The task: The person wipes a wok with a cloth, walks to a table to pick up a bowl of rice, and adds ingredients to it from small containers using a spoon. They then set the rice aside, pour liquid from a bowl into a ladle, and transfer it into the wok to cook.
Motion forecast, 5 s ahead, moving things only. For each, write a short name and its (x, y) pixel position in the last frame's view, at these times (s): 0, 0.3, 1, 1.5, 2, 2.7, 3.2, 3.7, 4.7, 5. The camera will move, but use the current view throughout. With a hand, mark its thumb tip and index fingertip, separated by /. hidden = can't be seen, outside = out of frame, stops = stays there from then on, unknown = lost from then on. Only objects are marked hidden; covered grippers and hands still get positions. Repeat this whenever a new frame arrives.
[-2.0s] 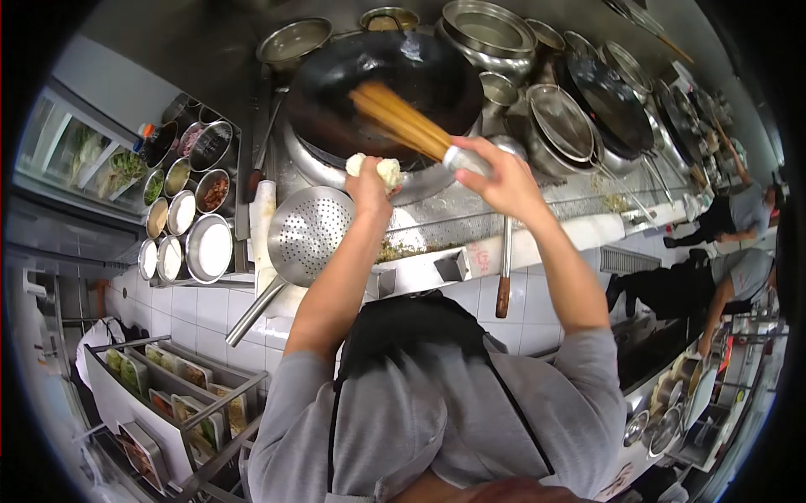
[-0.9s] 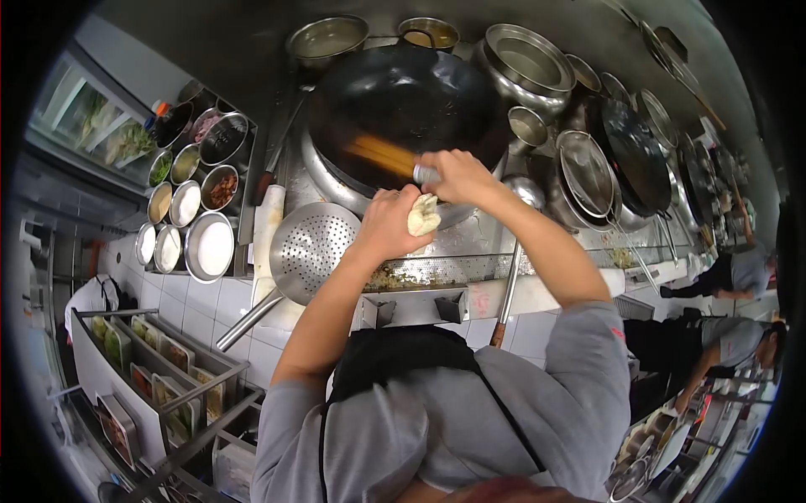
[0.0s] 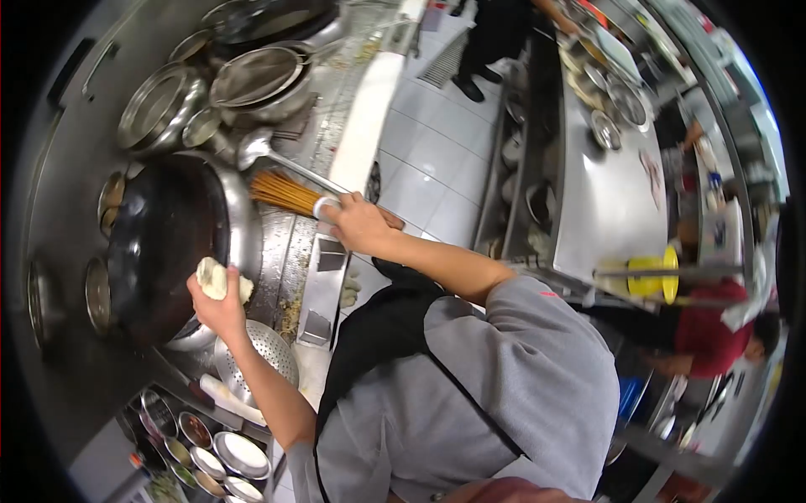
folded cream cloth: (220, 279) (248, 295) (308, 275) (319, 288) stops
pale yellow towel: (349, 290) (349, 290) (349, 290) (349, 290) (349, 290) (349, 290) (349, 290) (349, 290) (390, 296) (395, 294)
left hand: (231, 268)/(206, 269) (264, 289)/(233, 291) (329, 290)/(305, 268) (352, 288)/(307, 263) (447, 304)/(447, 286) (384, 318)/(378, 310) (385, 324)/(387, 315) (390, 330)/(391, 323) (368, 287)/(372, 279) (373, 279)/(377, 274)
right hand: (338, 231)/(332, 212) (421, 284)/(420, 270) (503, 320)/(503, 316) (522, 339)/(523, 340) (515, 295)/(518, 301) (543, 241)/(568, 223) (545, 240)/(566, 221) (550, 233)/(565, 219) (453, 276)/(453, 262) (393, 297)/(392, 284)

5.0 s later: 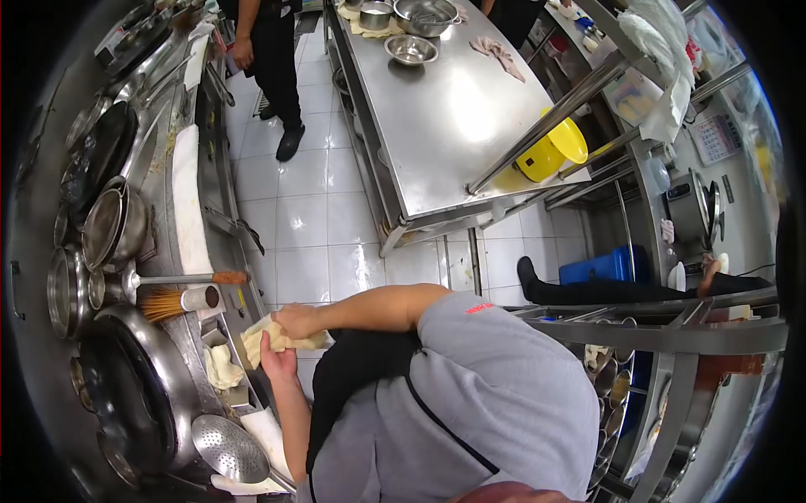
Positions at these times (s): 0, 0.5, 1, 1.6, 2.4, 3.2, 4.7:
pale yellow towel: (280, 334) (269, 348) (275, 356) (277, 350) (263, 348) stops
left hand: (263, 330)/(268, 322) (270, 338)/(276, 334) (282, 360)/(276, 364) (292, 354)/(287, 358) (340, 350)/(323, 339) (357, 390)/(330, 344) (402, 402)/(354, 362)
right hand: (284, 337)/(281, 324) (356, 272)/(353, 266) (394, 205)/(401, 184) (399, 250)/(399, 215) (408, 320)/(406, 325) (360, 354)/(325, 341) (383, 370)/(322, 363)

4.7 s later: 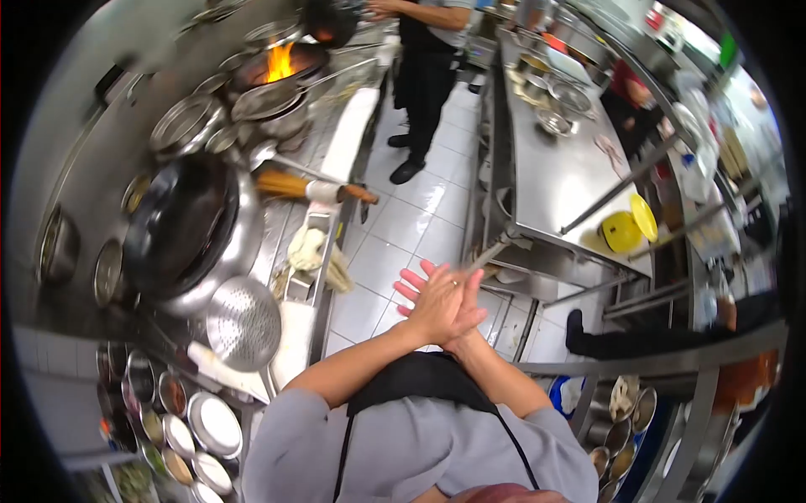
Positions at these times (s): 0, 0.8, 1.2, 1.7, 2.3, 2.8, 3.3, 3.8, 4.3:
left hand: (485, 304)/(472, 246) (431, 270)/(462, 267) (393, 249)/(423, 248) (425, 295)/(441, 293) (407, 355)/(411, 357) (403, 351)/(408, 350) (415, 358)/(422, 358) (405, 358)/(407, 358) (416, 356)/(418, 356)
right hand: (482, 273)/(422, 264) (450, 288)/(467, 229) (398, 333)/(406, 277) (460, 359)/(469, 357) (523, 300)/(523, 309) (663, 114)/(677, 105) (670, 115)/(676, 113) (667, 116)/(676, 112) (660, 116)/(671, 115)

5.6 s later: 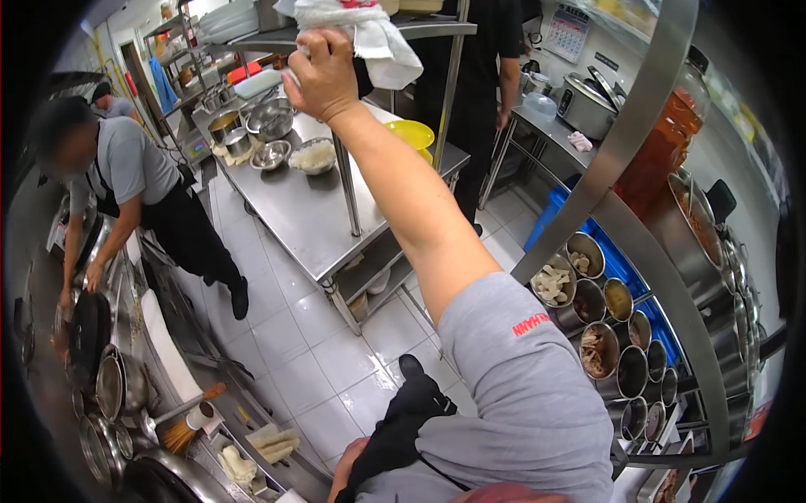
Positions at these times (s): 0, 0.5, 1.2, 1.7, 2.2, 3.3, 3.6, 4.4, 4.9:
left hand: (368, 445)/(372, 439) (349, 442)/(350, 439) (366, 443)/(367, 443) (365, 469)/(365, 473) (360, 457)/(357, 459) (333, 417)/(332, 421) (327, 355)/(328, 356) (294, 354)/(290, 358) (290, 357)/(289, 356)
right hand: (287, 78)/(295, 64) (287, 82)/(297, 65) (291, 82)/(298, 66) (285, 80)/(293, 66) (287, 79)/(294, 64) (277, 83)/(289, 71) (282, 93)/(300, 67) (298, 83)/(318, 68) (304, 84)/(323, 67)

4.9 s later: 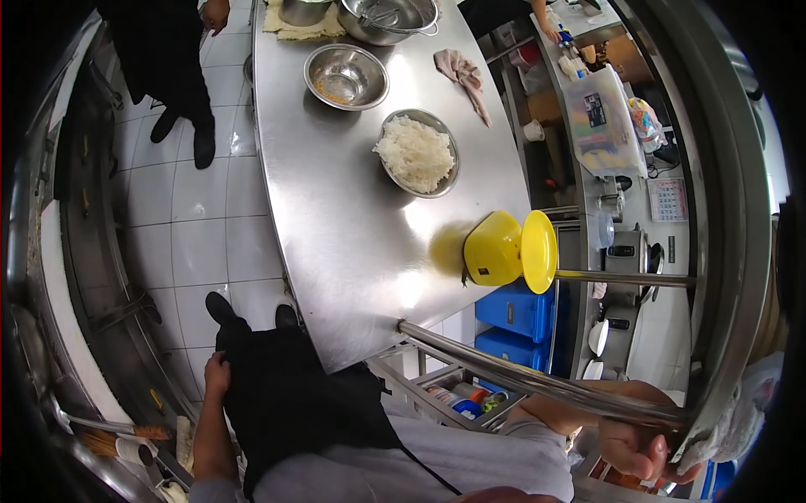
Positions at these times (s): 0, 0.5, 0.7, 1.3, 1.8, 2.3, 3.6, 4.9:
left hand: (225, 360)/(222, 351) (226, 370)/(222, 364) (230, 370)/(228, 361) (249, 414)/(250, 402) unknown
right hand: (644, 464)/(670, 421) (641, 476)/(668, 434) (638, 477)/(668, 435) (659, 465)/(662, 454) (369, 453)/(366, 443) (389, 487)/(386, 482) (397, 491)/(390, 481) (299, 451)/(299, 442)

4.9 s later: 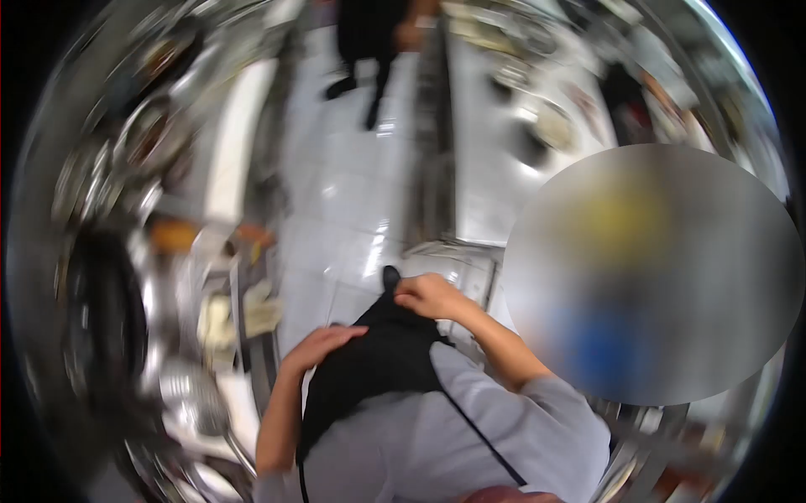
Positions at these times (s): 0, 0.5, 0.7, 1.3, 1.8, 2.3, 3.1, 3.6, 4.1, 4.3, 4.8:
bamboo wok brush: (189, 236) (189, 236) (189, 236) (189, 236) (189, 236) (185, 240) (106, 290) (71, 301) (60, 273) (107, 355) (118, 357)
left hand: (353, 335)/(366, 331) (318, 321)/(317, 320) (289, 344)/(296, 358) (141, 344)/(116, 338) (122, 323)/(132, 335) (123, 353)/(129, 361) (129, 341)/(133, 346) (129, 344)/(131, 348) (129, 343)/(133, 348) (127, 342)/(131, 347) (133, 352)/(123, 347)
right hand: (401, 299)/(403, 296) (314, 281)/(320, 280) (289, 285)/(287, 290) (241, 237)/(240, 247) (268, 280)/(271, 280) (196, 261)/(187, 244) (120, 316)/(96, 302) (79, 323)/(71, 307) (71, 298)/(61, 283) (112, 355)/(100, 348) (114, 352)/(104, 351)

